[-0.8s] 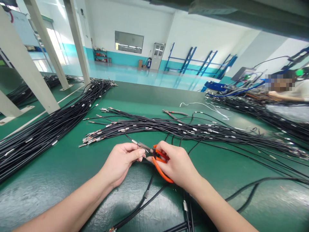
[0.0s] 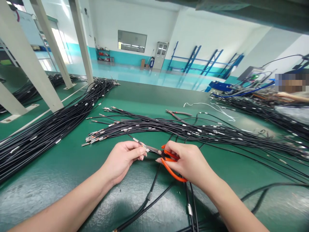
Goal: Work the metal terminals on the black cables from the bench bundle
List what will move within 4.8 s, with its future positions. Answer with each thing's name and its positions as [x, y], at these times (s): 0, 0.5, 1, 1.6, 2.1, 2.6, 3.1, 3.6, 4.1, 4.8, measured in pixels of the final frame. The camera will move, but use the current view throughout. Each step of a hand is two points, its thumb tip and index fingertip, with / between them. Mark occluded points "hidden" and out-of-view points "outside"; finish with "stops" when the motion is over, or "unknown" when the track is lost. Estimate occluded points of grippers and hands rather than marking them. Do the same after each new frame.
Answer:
orange-handled scissors: [167, 160] [167, 160] [167, 161] [168, 162] [168, 163] [167, 162] [173, 155] [177, 152] [175, 153] [178, 152]
black cable with metal terminal: [139, 142] [139, 143] [139, 143] [139, 143] [138, 144] [138, 144] [142, 145] [149, 148] [152, 155] [152, 153]
left hand: [148, 149]/[146, 153] [148, 149]/[145, 154] [148, 150]/[145, 155] [148, 153]/[143, 157] [146, 155]/[143, 158] [147, 152]/[142, 157] [151, 150]/[148, 154] [152, 152]/[154, 148] [156, 158]/[162, 158] [152, 154]/[155, 156]
right hand: [158, 158]/[173, 158] [159, 157]/[173, 159] [162, 157]/[172, 160] [161, 159]/[173, 161] [162, 158]/[172, 163] [163, 156]/[170, 162] [157, 151]/[166, 151] [162, 149]/[168, 148] [162, 155]/[167, 152] [164, 151]/[170, 151]

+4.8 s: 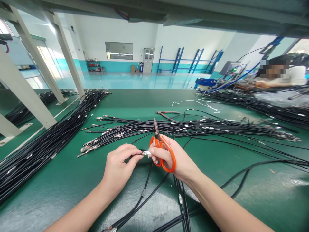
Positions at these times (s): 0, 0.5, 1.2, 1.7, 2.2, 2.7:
orange-handled scissors: [161, 148] [160, 148] [161, 145] [161, 146] [160, 144] [152, 139]
black cable with metal terminal: [140, 153] [139, 153] [147, 157] [145, 155] [143, 150] [129, 139]
left hand: [140, 154]/[143, 156] [139, 154]/[143, 156] [151, 161]/[149, 159] [149, 159]/[147, 158] [145, 152]/[143, 153] [131, 139]/[132, 145]
right hand: [149, 149]/[155, 148] [147, 150]/[154, 147] [149, 149]/[157, 145] [148, 150]/[155, 147] [149, 143]/[157, 144] [158, 140]/[151, 137]

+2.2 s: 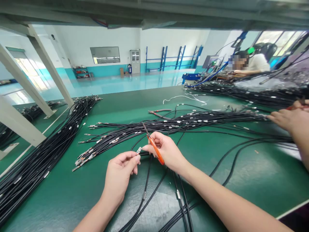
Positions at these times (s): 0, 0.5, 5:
orange-handled scissors: [154, 144] [147, 140] [136, 121]
black cable with metal terminal: [138, 153] [123, 145] [122, 148]
left hand: [140, 155]/[139, 156] [124, 145]/[126, 150] [126, 150]/[127, 154]
right hand: [143, 146]/[151, 145] [153, 140]/[145, 138] unknown

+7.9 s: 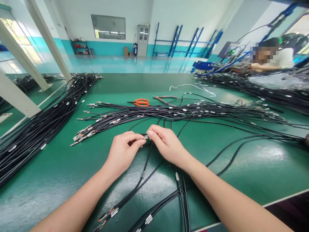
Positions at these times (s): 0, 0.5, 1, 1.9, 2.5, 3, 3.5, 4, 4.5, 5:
black cable with metal terminal: [144, 137] [144, 138] [145, 137] [144, 140] [145, 142] [146, 145] [145, 146] [145, 144] stops
left hand: [144, 139]/[147, 142] [144, 141]/[147, 142] [144, 140]/[148, 134] [144, 141]/[144, 141] [143, 143]/[147, 145] [143, 144]/[148, 148] [141, 144]/[149, 149] [141, 142]/[149, 147] [143, 142]/[148, 145] [143, 142]/[146, 144]
right hand: [148, 131]/[152, 141] [148, 132]/[154, 142] [148, 131]/[154, 141] [147, 137]/[147, 140] [148, 142]/[149, 143] [150, 146]/[150, 146] [149, 145]/[150, 146] [148, 144]/[149, 145] [149, 143]/[149, 144] [148, 138]/[151, 143]

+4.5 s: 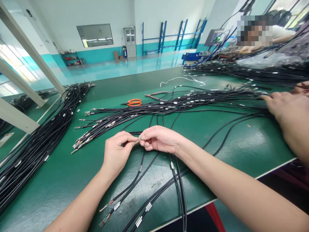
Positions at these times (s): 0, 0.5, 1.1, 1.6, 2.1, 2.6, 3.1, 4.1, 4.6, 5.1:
black cable with metal terminal: [138, 140] [138, 138] [137, 136] [136, 135] [136, 134] [136, 133] [136, 133] [134, 134] [127, 126] [98, 131]
left hand: [136, 139]/[140, 141] [136, 139]/[139, 140] [136, 138]/[138, 136] [134, 137]/[136, 136] [133, 137]/[134, 136] [134, 137]/[135, 136] [134, 135]/[136, 135] [133, 136]/[136, 136] [125, 130]/[126, 129] [99, 118]/[101, 123]
right hand: [142, 139]/[142, 140] [140, 135]/[143, 139] [138, 131]/[145, 138] [139, 130]/[145, 137] [139, 128]/[144, 136] [140, 127]/[143, 135] [140, 127]/[143, 135] [139, 128]/[139, 135] [143, 120]/[145, 131] [166, 113]/[163, 113]

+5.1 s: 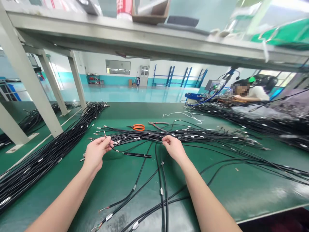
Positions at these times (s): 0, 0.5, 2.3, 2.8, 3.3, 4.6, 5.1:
black cable with metal terminal: [110, 145] [123, 180] hidden hidden hidden hidden hidden
bundle of black cables: [158, 136] [158, 136] [161, 137] [162, 127] [162, 137] [153, 135] [156, 136]
small bunch of black cables: [140, 197] [140, 197] hidden hidden [138, 194] [129, 180] [126, 184]
left hand: [113, 135]/[113, 139] [113, 189]/[116, 190] unknown
right hand: [164, 142]/[161, 141] [184, 199]/[164, 184] [147, 138]/[147, 133] [150, 129]/[151, 125] [143, 134]/[144, 129] [128, 134]/[128, 134] [119, 141]/[119, 144]

